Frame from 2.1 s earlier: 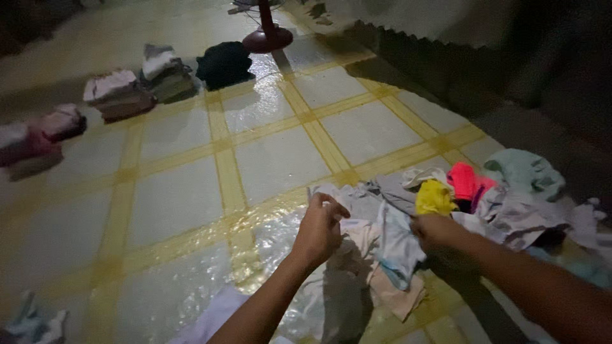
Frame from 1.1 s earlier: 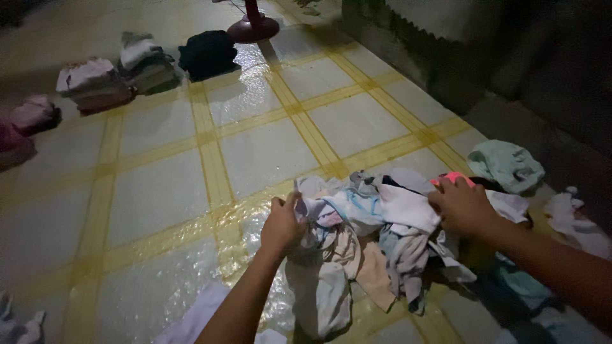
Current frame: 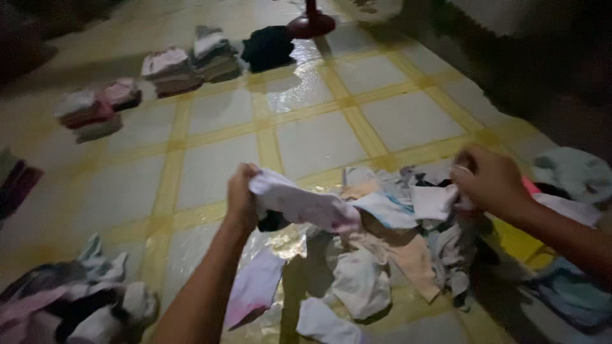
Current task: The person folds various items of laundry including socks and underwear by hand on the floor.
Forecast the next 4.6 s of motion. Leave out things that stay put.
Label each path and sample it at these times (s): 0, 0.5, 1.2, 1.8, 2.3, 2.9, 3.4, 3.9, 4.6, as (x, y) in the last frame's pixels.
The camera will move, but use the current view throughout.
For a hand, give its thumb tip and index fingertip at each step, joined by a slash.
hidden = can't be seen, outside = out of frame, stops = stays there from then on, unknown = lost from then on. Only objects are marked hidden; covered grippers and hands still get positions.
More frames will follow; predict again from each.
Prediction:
black sock with blue logo: (462, 181) (462, 181) (436, 206) (425, 207) (416, 207) (425, 190) (360, 186) (319, 205) (269, 225)
white sock with black heel and toe: (273, 215) (204, 265) (214, 268) stops
white sock with black heel and toe: hidden hidden (471, 186) (414, 196) (230, 232) (234, 245) (234, 245) (234, 245) hidden
lavender sock with pink patch: (304, 204) (224, 237) (270, 242) (270, 242) (270, 242) (270, 242) (270, 242) (270, 242) hidden
white sock with red and blue print: (434, 203) hidden hidden hidden hidden (391, 196) (390, 197) (389, 198) (269, 221)
left hand: (251, 169)/(258, 174) (206, 204)/(202, 211) (392, 244)/(389, 221) (404, 223)/(394, 194) (235, 231)/(223, 227) (302, 218)/(292, 201) (351, 202)/(354, 206) (321, 201)/(305, 182) (244, 188)/(244, 179)
right hand: (455, 172)/(461, 163) (308, 210)/(302, 191) (465, 202)/(475, 180) (396, 192)/(391, 192) (373, 199)/(368, 178) (429, 184)/(430, 176) (378, 150)/(372, 151) (400, 204)/(401, 203) (279, 165)/(268, 162)

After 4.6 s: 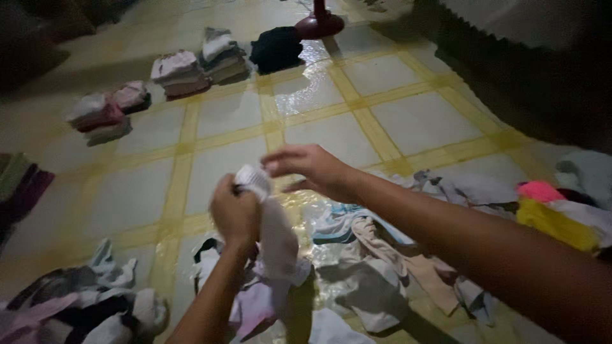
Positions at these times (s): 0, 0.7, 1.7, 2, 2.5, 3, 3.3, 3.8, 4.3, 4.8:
yellow garment: (555, 225) (555, 225) (600, 163) (597, 88) (456, 173) stops
black sock with blue logo: (258, 233) (199, 253) stops
bunch of blue, mint and white underwear: outside outside outside outside outside outside (579, 187) (514, 197) (545, 216) (503, 224)
gray garment: (458, 260) (458, 260) (458, 260) (458, 260) (489, 224) (548, 240) stops
left hand: (244, 190)/(245, 181) (379, 210)/(395, 157) (587, 199)/(567, 157) (587, 131)/(565, 83) (458, 268)/(463, 253) (464, 216)/(464, 196) (518, 192)/(509, 181) (448, 165)/(442, 173) (515, 191)/(501, 183) (450, 210)/(483, 182)
right hand: (280, 168)/(269, 164) (487, 225)/(449, 171) outside outside outside outside (610, 117)/(599, 128) (571, 163)/(563, 170) (563, 164)/(540, 150) outside

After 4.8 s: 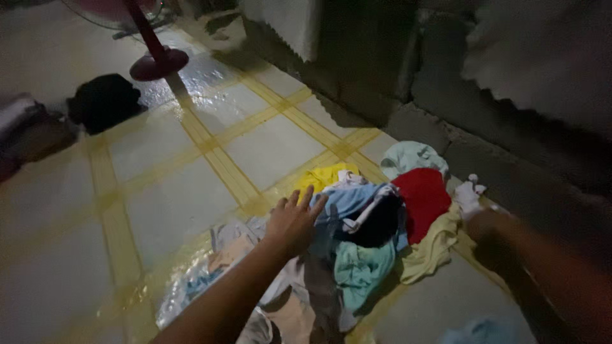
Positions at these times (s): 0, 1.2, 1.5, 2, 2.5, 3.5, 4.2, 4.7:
white sock with pinkish stains: (471, 201) (188, 249) outside outside (13, 331) outside outside outside
white sock with dark marks: (469, 191) (197, 233) (129, 311) (75, 338) (40, 306) outside outside outside
left hand: (309, 232)/(327, 196) (187, 207)/(193, 216) (90, 336)/(86, 310) outside outside/(82, 338) outside/(53, 338) outside outside/(53, 324)
right hand: (467, 199)/(474, 190) (194, 210)/(179, 197) (121, 258)/(127, 251) (55, 301)/(65, 297) (3, 250)/outside outside (22, 341)/(42, 335) (70, 325)/(70, 335)

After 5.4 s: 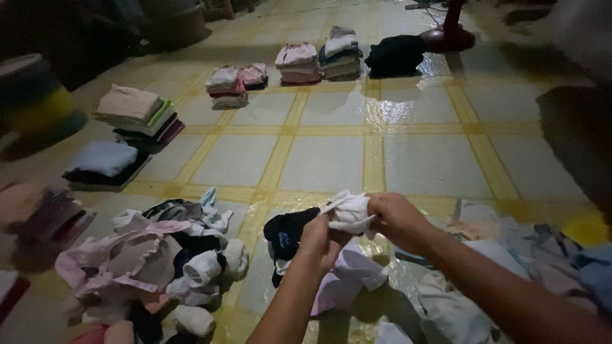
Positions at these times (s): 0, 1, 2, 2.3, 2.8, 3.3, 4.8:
black sock with blue logo: (289, 232) (289, 232) (289, 232) (292, 226) (288, 228) (145, 202) (148, 232)
white sock with pinkish stains: (349, 213) (321, 223) (117, 321) stops
white sock with dark marks: (352, 213) (327, 221) hidden hidden hidden hidden hidden
white sock with black heel and toe: (296, 283) (296, 283) (296, 283) (296, 283) (296, 283) (296, 283) (289, 247)
white sock with black heel and toe: hidden hidden (257, 263) (257, 263) (290, 256) (268, 248) (248, 236)
left hand: (332, 209)/(345, 204) (296, 205)/(310, 204) (226, 237)/(188, 222) (301, 240)/(289, 212) (276, 248)/(272, 245) (168, 198)/(151, 207) (289, 244)/(289, 231)
right hand: (365, 213)/(358, 215) (326, 207)/(322, 209) (255, 226)/(259, 212) (305, 211)/(305, 202) (341, 245)/(340, 241) (327, 220)/(327, 219) (313, 247)/(300, 240)

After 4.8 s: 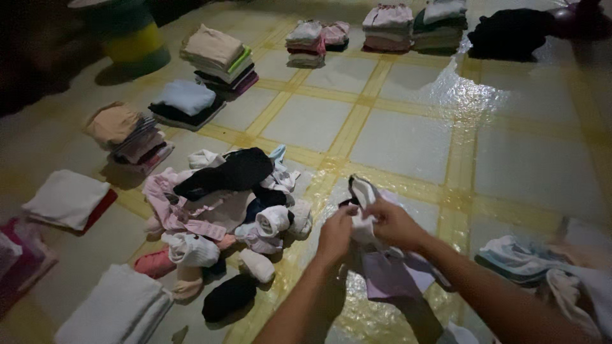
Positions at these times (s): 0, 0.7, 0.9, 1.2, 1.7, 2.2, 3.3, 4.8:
white sock with black heel and toe: (356, 225) (354, 245) (358, 234) (325, 210) (358, 194) (363, 191) (241, 198) (225, 250)
white sock with black heel and toe: (363, 204) (384, 231) (380, 230) (396, 209) (389, 194) (400, 187) hidden hidden
lavender sock with pink patch: (421, 263) (421, 263) (421, 263) (421, 263) (421, 263) (421, 263) (421, 263) (429, 208)
lavender sock with pink patch: (387, 277) (387, 277) (387, 277) (387, 277) (387, 277) (387, 277) (387, 277) (355, 239)
left hand: (353, 221)/(355, 208) (357, 205)/(365, 211) (350, 202)/(354, 206) (311, 193)/(312, 202) (364, 190)/(368, 195) (353, 184)/(363, 187) (237, 191)/(224, 194) (349, 219)/(347, 228)
right hand: (378, 232)/(365, 220) (377, 213)/(364, 191) (378, 218)/(364, 190) (409, 177)/(410, 181) (360, 196)/(362, 194) (380, 196)/(381, 190) (427, 175)/(419, 180) (417, 180)/(414, 189)

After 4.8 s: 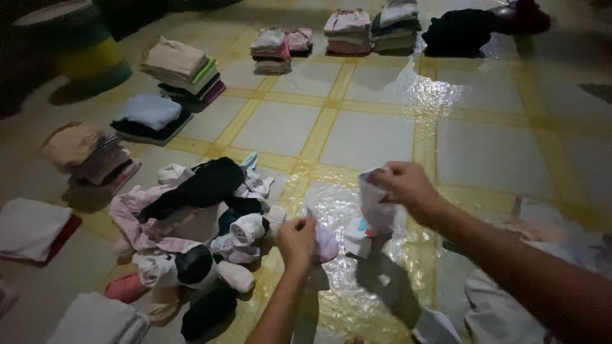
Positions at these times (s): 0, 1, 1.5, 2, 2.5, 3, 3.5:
lavender sock with pink patch: (377, 201) (322, 203) (310, 207) (220, 184) (273, 192) stops
lavender sock with pink patch: (321, 239) (319, 205) (309, 207) hidden hidden hidden hidden
white sock with red and blue print: (360, 237) (360, 237) (360, 237) (360, 237) (326, 232) (313, 241) (368, 248)
white sock with purple toe: (435, 328) (435, 328) (435, 328) (435, 328) (435, 328) (435, 343) (391, 269)
left hand: (316, 220)/(316, 228) (296, 194)/(312, 195) (284, 193)/(299, 188) (210, 193)/(213, 197) (325, 264)/(324, 241) (322, 261)/(322, 257) (371, 246)/(369, 236)
right hand: (373, 175)/(372, 183) (336, 189)/(322, 192) (329, 192)/(323, 195) (338, 183)/(327, 189) (374, 264)/(384, 262) (406, 331)/(425, 320) (374, 249)/(382, 244)

